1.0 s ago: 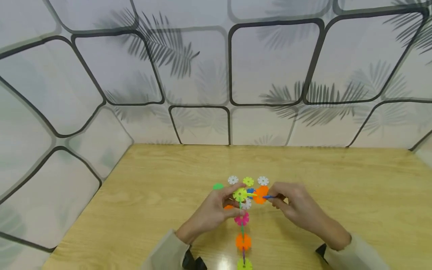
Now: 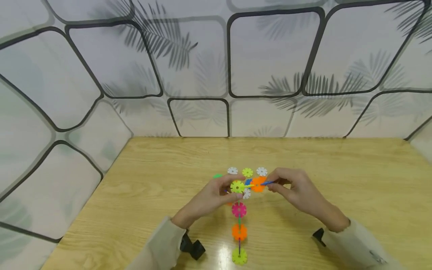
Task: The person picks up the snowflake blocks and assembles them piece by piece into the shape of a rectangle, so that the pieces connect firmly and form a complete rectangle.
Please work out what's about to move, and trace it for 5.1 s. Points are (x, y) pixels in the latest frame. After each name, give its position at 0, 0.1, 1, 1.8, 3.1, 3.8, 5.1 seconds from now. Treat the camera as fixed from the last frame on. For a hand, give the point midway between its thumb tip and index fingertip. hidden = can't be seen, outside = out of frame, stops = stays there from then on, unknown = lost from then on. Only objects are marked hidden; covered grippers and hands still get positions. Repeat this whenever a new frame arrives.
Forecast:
multicolored snowflake block assembly: (239, 210) (238, 212) (231, 206) (229, 206) (225, 206) stops
blue snowflake block: (267, 183) (266, 185) (256, 179) (253, 179) stops
right hand: (266, 186) (265, 188) (268, 167) (260, 171) (263, 172) (259, 174) (258, 175)

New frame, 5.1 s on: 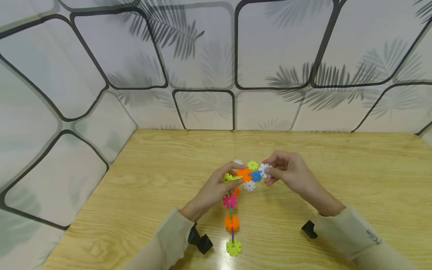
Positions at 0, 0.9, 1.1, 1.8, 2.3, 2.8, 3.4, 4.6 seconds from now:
multicolored snowflake block assembly: (230, 202) (229, 201) (229, 201) (233, 202) (238, 207) (251, 205) (256, 228) (260, 233)
blue snowflake block: (255, 174) (256, 175) (256, 175) (259, 174) (258, 173) (237, 169) (239, 193) (235, 201)
white snowflake block: (265, 170) (264, 174) (265, 174) (267, 171) (265, 167) (239, 160) (240, 184) (234, 190)
orange snowflake block: (269, 177) (269, 177) (269, 177) (269, 177) (269, 177) (269, 177) (269, 177) (256, 192)
left hand: (245, 174) (244, 175) (245, 176) (244, 173) (245, 184) (240, 185) (239, 198) (235, 195)
right hand: (264, 169) (263, 172) (264, 171) (265, 168) (263, 166) (258, 211) (273, 186) (257, 195)

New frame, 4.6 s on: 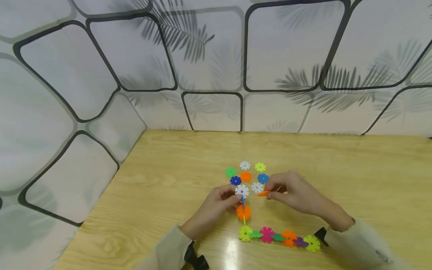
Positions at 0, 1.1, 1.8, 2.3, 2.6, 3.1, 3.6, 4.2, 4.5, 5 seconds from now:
multicolored snowflake block assembly: (267, 235) (278, 241) (278, 246) (274, 235) (269, 232) (266, 225) (263, 218) stops
blue snowflake block: (243, 202) (253, 204) (252, 206) (250, 200) (247, 197) (243, 193) (239, 189) stops
white snowflake block: (242, 191) (251, 192) (252, 192) (248, 188) (246, 187) (242, 183) (238, 179) stops
orange snowflake block: (264, 194) (261, 193) (264, 194) (258, 188) (256, 187) (253, 183) (248, 180) stops
left hand: (242, 196) (252, 194) (253, 194) (250, 190) (249, 188) (244, 183) (240, 180) stops
right hand: (265, 197) (264, 199) (265, 199) (266, 189) (271, 172) (265, 167) (261, 167) (263, 167) (266, 165) (266, 165)

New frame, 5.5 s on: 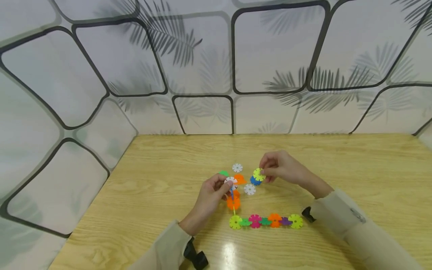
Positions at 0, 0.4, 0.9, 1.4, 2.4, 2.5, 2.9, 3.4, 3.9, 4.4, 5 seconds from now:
yellow snowflake block: (259, 175) (257, 180) (254, 182) (252, 183) (249, 182) stops
blue snowflake block: (255, 181) (255, 181) (255, 181) (255, 181) (255, 181) (255, 181) (255, 181) (255, 181) (255, 180) (260, 174) (261, 174)
right hand: (261, 172) (260, 178) (258, 180) (256, 182) (257, 178) (258, 176) (257, 176) (256, 175) (255, 181) (259, 173) (264, 175)

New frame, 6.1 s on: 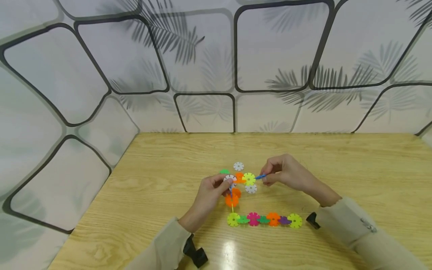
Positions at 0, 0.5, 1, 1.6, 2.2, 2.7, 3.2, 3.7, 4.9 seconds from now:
blue snowflake block: (261, 177) (260, 177) (260, 179) (259, 180) (258, 179) (253, 175) stops
white snowflake block: (251, 188) (251, 188) (251, 188) (251, 188) (251, 188) (251, 188) (251, 188) (251, 189) (261, 178)
right hand: (264, 180) (263, 181) (264, 184) (263, 183) (259, 182) (258, 181) (253, 187) (255, 189) (259, 176)

